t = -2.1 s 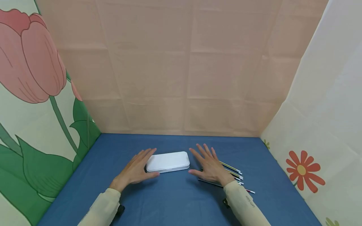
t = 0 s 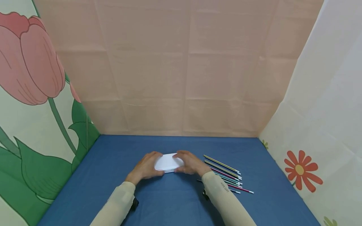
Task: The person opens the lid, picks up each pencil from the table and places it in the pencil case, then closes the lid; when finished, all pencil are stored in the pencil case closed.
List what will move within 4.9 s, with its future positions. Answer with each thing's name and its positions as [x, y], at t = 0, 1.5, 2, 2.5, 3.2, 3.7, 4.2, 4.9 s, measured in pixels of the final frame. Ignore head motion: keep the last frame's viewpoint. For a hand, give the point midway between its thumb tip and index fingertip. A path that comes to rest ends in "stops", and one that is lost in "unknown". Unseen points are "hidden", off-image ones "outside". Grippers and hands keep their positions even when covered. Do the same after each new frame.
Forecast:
left hand: [161, 164] [154, 162] [151, 163] [150, 159] [150, 157] [149, 157] [149, 159] [151, 165]
right hand: [171, 164] [173, 160] [178, 156] [179, 151] [181, 143] [181, 144] [178, 147] [177, 156]

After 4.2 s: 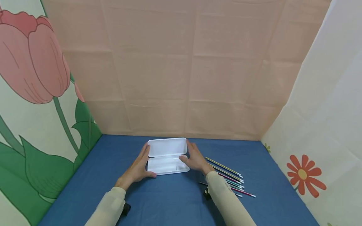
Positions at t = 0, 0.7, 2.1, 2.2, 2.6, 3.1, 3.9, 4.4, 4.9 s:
right hand: [180, 148] [179, 158] [179, 159] [179, 159] [180, 159] [184, 164] [207, 177] [219, 190] [221, 193]

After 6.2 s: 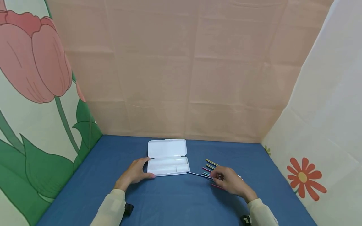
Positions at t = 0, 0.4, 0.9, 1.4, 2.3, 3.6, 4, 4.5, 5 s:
dark blue pencil: [208, 177] [196, 170] [185, 165] [177, 162] [168, 165] hidden hidden hidden hidden
right hand: [209, 179] [198, 171] [187, 166] [180, 162] [172, 164] [171, 163] [173, 162] [180, 163] [192, 168]

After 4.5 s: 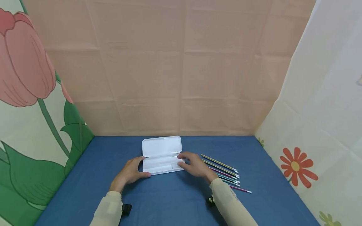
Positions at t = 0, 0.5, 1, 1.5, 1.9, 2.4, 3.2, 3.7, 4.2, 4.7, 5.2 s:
red pencil: [233, 187] [233, 187] [233, 187] [233, 187] [233, 187] [223, 189] [225, 195] [221, 190] [213, 184] [205, 177] [197, 170]
right hand: [175, 160] [187, 164] [205, 169] [220, 177] [226, 184] [228, 189] [228, 191] [225, 187] [217, 180] [207, 173] [199, 169]

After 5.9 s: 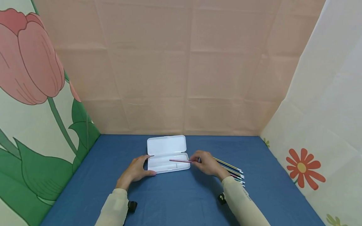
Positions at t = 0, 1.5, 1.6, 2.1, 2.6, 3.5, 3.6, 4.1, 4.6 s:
red pencil: [188, 162] [168, 160] stops
right hand: [189, 162] [169, 160] [168, 160] [167, 160] [166, 160] [169, 160] [171, 159] [176, 159] [184, 161]

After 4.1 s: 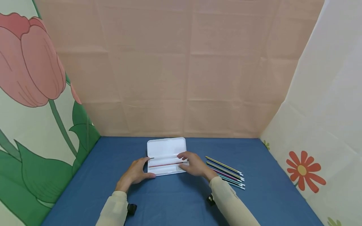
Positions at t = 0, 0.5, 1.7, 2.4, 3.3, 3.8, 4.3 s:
light teal pencil: [227, 182] [227, 182] [227, 182] [227, 182] [221, 191] [219, 186] [210, 177]
right hand: [176, 161] [184, 164] [215, 178] [220, 183] [222, 191] [219, 186] [211, 178]

